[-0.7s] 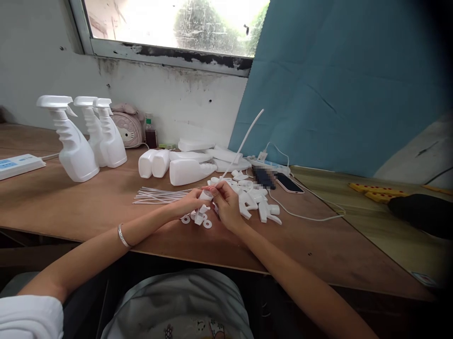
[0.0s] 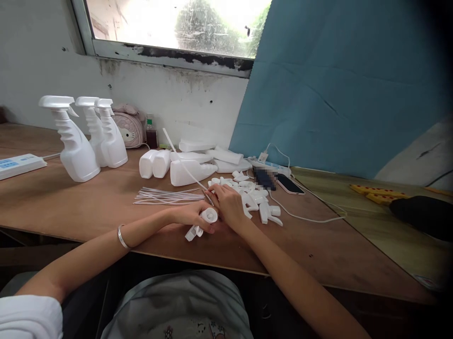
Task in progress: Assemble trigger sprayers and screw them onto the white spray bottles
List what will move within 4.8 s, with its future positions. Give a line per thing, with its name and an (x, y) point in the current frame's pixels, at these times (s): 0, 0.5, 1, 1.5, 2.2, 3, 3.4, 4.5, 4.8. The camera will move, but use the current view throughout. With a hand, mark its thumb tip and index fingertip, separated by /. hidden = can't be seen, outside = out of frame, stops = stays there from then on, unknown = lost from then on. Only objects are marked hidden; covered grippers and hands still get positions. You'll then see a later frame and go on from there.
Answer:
white trigger sprayer head: (202, 222) (201, 224) (196, 216) (193, 187) (186, 193) (192, 188) stops
thin white dip tube: (183, 165) (163, 199) hidden hidden hidden hidden hidden hidden hidden
small clear-handled screwdriver: hidden hidden hidden (206, 193) (211, 181) (213, 200) (212, 211) (217, 208) (220, 204)
left hand: (214, 235)/(208, 227) (212, 237)/(205, 228) (205, 229)/(205, 222) (203, 189)/(198, 186) (197, 201)/(192, 194) (202, 193)/(193, 192) (203, 193)/(195, 193) (202, 191)/(195, 192) (203, 195)/(195, 195)
right hand: (208, 191)/(210, 194) (203, 197)/(206, 195) (205, 197)/(209, 195) (219, 206)/(214, 207) (217, 188)/(217, 186) (213, 201)/(212, 200) (204, 203)/(207, 206) (205, 200)/(205, 202) (205, 197)/(210, 199)

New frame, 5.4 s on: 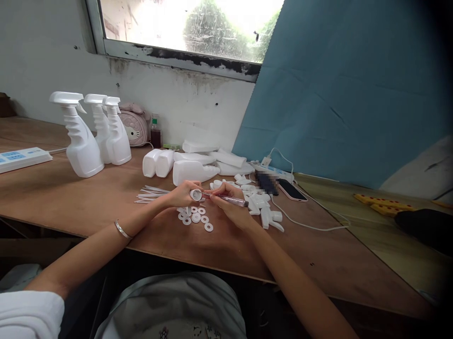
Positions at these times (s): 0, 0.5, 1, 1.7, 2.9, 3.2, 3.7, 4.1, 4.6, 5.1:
white trigger sprayer head: (195, 196) (195, 196) (195, 204) (195, 206) (196, 203) (197, 202) (196, 202) (195, 200) (196, 199) (198, 194)
small clear-handled screwdriver: (228, 199) (228, 196) (229, 198) (228, 197) (227, 196) (226, 196) (226, 199) (224, 198) (216, 199) hidden
left hand: (201, 203)/(197, 203) (198, 205)/(196, 204) (195, 215)/(192, 208) (194, 218)/(191, 211) (197, 212)/(196, 209) (197, 207)/(194, 206) (194, 207)/(195, 203) (194, 205)/(194, 199) (192, 203)/(195, 199) (208, 202)/(201, 198)
right hand: (210, 195)/(216, 197) (211, 194)/(221, 197) (208, 199)/(216, 200) (210, 199)/(218, 201) (208, 198)/(216, 200) (207, 198)/(214, 201) (200, 202)/(210, 204) (201, 204)/(211, 205) (207, 194)/(213, 204) (203, 205)/(208, 199)

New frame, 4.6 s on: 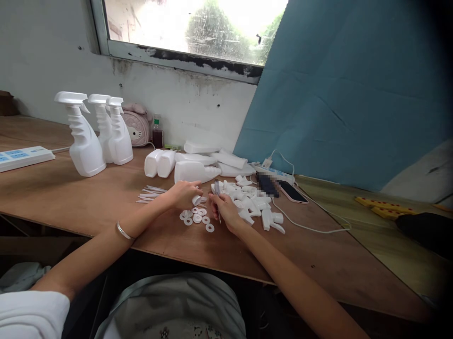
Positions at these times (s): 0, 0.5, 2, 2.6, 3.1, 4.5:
white trigger sprayer head: (197, 200) (200, 195) (279, 207) stops
small clear-handled screwdriver: (218, 200) hidden (207, 210) stops
white spray bottle body: (87, 153) (87, 153) (87, 153) (87, 153) (87, 153) (184, 165)
white trigger sprayer head: (72, 101) (72, 101) (72, 101) (72, 101) (72, 101) (238, 187)
left hand: (193, 204)/(196, 200) (210, 203)/(202, 199) (197, 172)/(202, 177) (200, 177)/(201, 179) (146, 132)/(144, 130) (186, 171)/(190, 160)
right hand: (209, 194)/(214, 205) (205, 205)/(209, 200) (287, 188)/(293, 189) (280, 193)/(288, 200) (256, 177)/(255, 185) (230, 182)/(232, 177)

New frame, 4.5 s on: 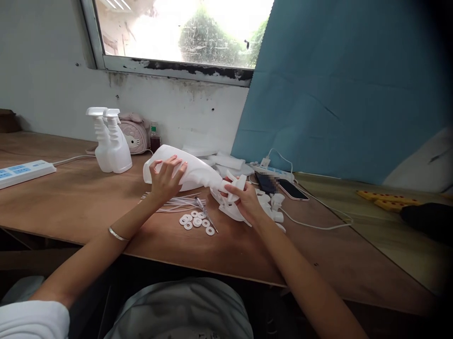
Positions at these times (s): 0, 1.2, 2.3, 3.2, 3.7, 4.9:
white spray bottle body: (180, 170) (182, 172) (153, 155) (138, 158) (141, 168) (139, 169)
white trigger sprayer head: (236, 188) (244, 186) (242, 190) (243, 189) (240, 190) (222, 195)
thin white dip tube: hidden hidden (216, 161) (214, 148) (211, 151) (173, 181)
left hand: (183, 175)/(187, 165) (173, 179)/(167, 157) (130, 144)/(136, 147) (144, 160)/(128, 151) (143, 165)/(135, 158) (205, 198)/(210, 193)
right hand: (226, 185)/(228, 179) (234, 181)/(236, 180) (236, 186)/(235, 192) (238, 185)/(238, 192) (235, 185)/(235, 193) (209, 200)/(215, 195)

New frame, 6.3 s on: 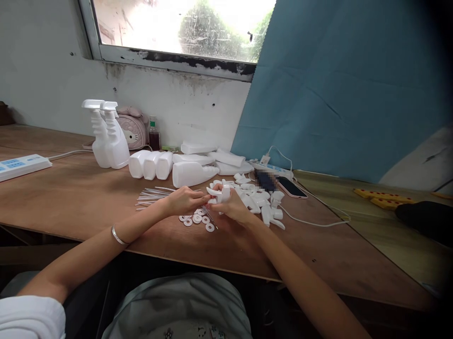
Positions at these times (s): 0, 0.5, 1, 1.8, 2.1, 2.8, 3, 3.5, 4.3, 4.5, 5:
small clear-handled screwdriver: (210, 218) (210, 218) (210, 218) (203, 206) (191, 182) (184, 170) (186, 170) (205, 187) (218, 190) (218, 192) (222, 192)
white trigger sprayer head: (219, 193) (223, 191) (225, 189) (222, 190) (226, 189) (220, 193) (219, 193) (210, 201) (198, 198) (194, 197) (193, 191)
left hand: (201, 201)/(211, 198) (192, 188)/(200, 194) (193, 193)/(199, 193) (199, 204)/(203, 202) (194, 185)/(196, 183) (178, 161)/(181, 162) (182, 164)/(187, 165) (209, 193)/(211, 199) (206, 195)/(201, 196) (208, 196)/(197, 190) (206, 199)/(201, 195)
right hand: (206, 206)/(216, 199) (210, 197)/(218, 192) (213, 191)/(219, 188) (211, 194)/(221, 188) (216, 189)/(225, 183) (212, 191)/(213, 190) (210, 194)/(214, 196) (203, 199)/(210, 201) (212, 191)/(207, 191) (211, 191)/(209, 191) (214, 191)/(211, 189)

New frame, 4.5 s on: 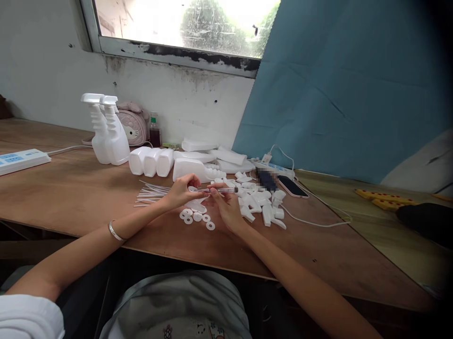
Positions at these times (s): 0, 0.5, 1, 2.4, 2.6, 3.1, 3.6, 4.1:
small clear-handled screwdriver: (220, 190) (225, 190) (214, 210) (228, 197) (226, 198) (216, 211) (218, 209) (223, 203)
left hand: (209, 194)/(198, 188) (208, 197)/(202, 193) (202, 194)/(199, 191) (203, 203)/(193, 200) (202, 204)/(193, 200) (198, 195)/(188, 196) (200, 198)/(189, 197) (198, 203)/(189, 200)
right hand: (213, 189)/(210, 189) (216, 189)/(213, 187) (205, 208)/(200, 209) (217, 198)/(215, 199) (216, 198)/(213, 202) (206, 209)/(200, 209) (207, 208)/(201, 206) (214, 204)/(206, 203)

